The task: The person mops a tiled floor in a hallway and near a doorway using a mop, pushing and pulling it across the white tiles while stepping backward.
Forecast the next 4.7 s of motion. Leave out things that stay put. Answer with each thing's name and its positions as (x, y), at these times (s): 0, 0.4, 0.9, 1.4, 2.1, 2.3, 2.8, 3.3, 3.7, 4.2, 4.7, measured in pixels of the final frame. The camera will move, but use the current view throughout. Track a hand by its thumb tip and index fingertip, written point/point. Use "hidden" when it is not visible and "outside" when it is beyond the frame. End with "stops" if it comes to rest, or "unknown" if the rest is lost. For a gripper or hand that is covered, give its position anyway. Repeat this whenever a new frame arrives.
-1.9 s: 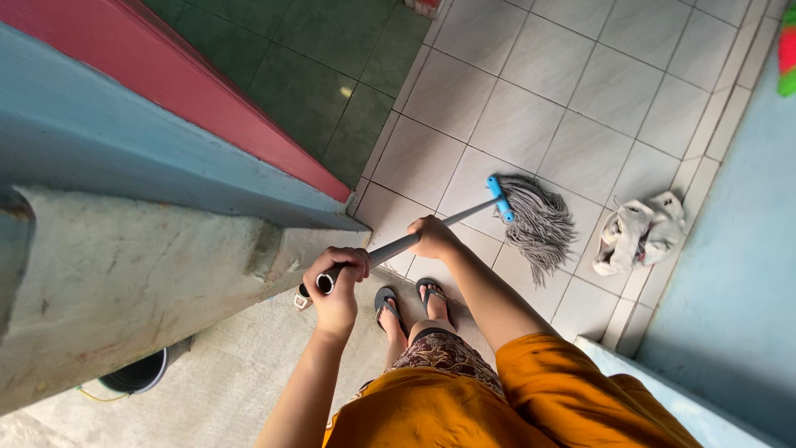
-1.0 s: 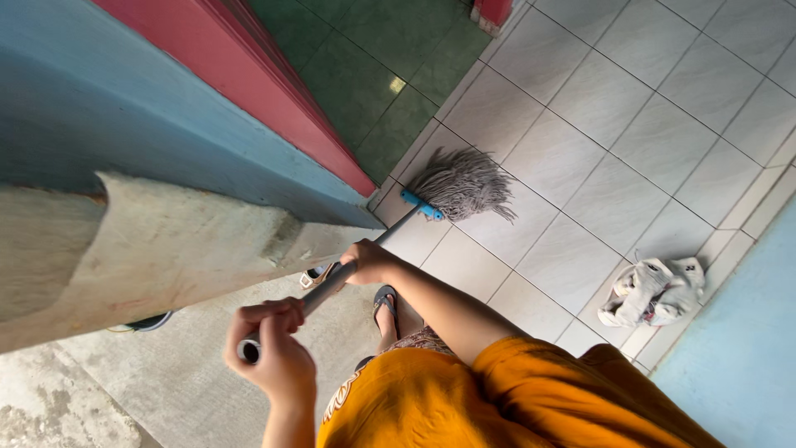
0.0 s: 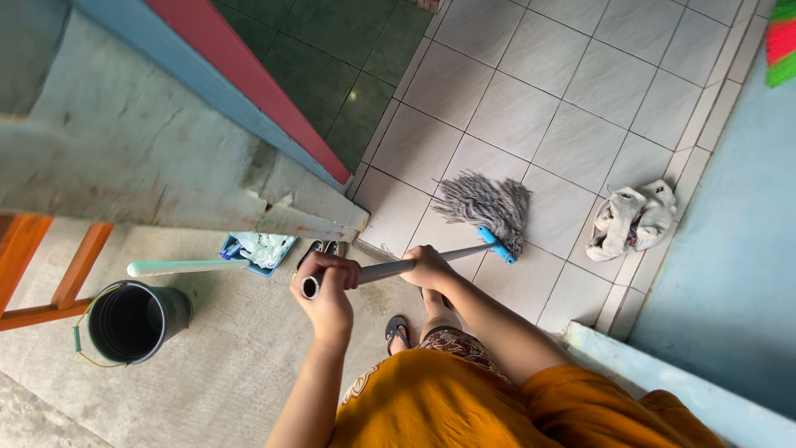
string mop with grey handle and blue clamp: (445, 255) (405, 259) (354, 286) (431, 278) (581, 295) (587, 295) (489, 279) (508, 287) (591, 298) (572, 303) (483, 294)
left hand: (337, 268)/(342, 272) (275, 296)/(277, 301) (171, 345)/(177, 346) (310, 314)/(317, 309) (506, 320)/(514, 317) (518, 314)/(523, 313) (398, 322)/(408, 321) (408, 325)/(414, 321) (514, 342)/(519, 340) (507, 338)/(515, 338) (385, 343)/(392, 339)
right hand: (398, 268)/(408, 272) (356, 276)/(368, 282) (300, 304)/(308, 312) (380, 283)/(385, 284) (510, 289)/(516, 296) (519, 288)/(523, 292) (416, 277)/(424, 289) (437, 286)/(444, 296) (521, 297)/(526, 304) (497, 291)/(503, 299) (413, 297)/(419, 303)

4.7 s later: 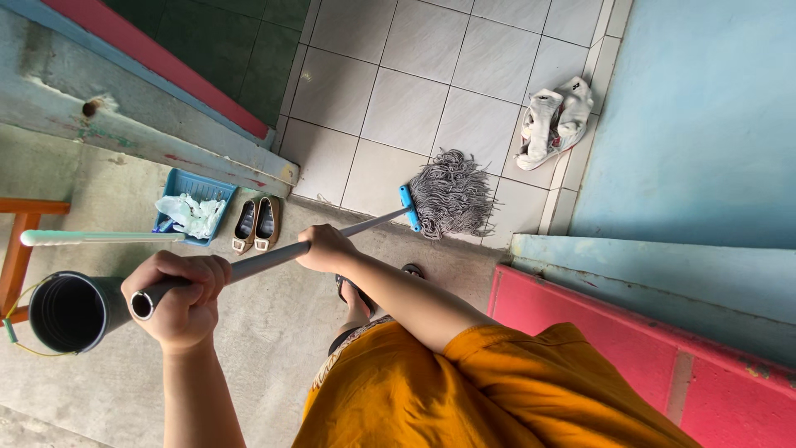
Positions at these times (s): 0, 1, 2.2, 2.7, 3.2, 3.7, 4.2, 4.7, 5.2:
string mop with grey handle and blue clamp: (352, 230) (438, 223) (264, 226) (366, 233) (398, 225) (304, 213) (358, 200) (398, 212) (364, 222)
left hand: (196, 289)/(202, 282) (328, 236)/(333, 231) (57, 305)/(62, 302) (214, 260)/(218, 259) (279, 248)/(282, 246) (152, 285)/(154, 282) (221, 244)/(228, 239) (262, 201)/(267, 203) (201, 190)/(206, 192)
right hand: (301, 252)/(309, 257) (393, 233)/(397, 237) (223, 264)/(239, 266) (328, 253)/(340, 260) (364, 239)/(371, 247) (271, 249)/(285, 249) (319, 227)/(330, 231) (357, 228)/(365, 232) (333, 238)/(343, 238)

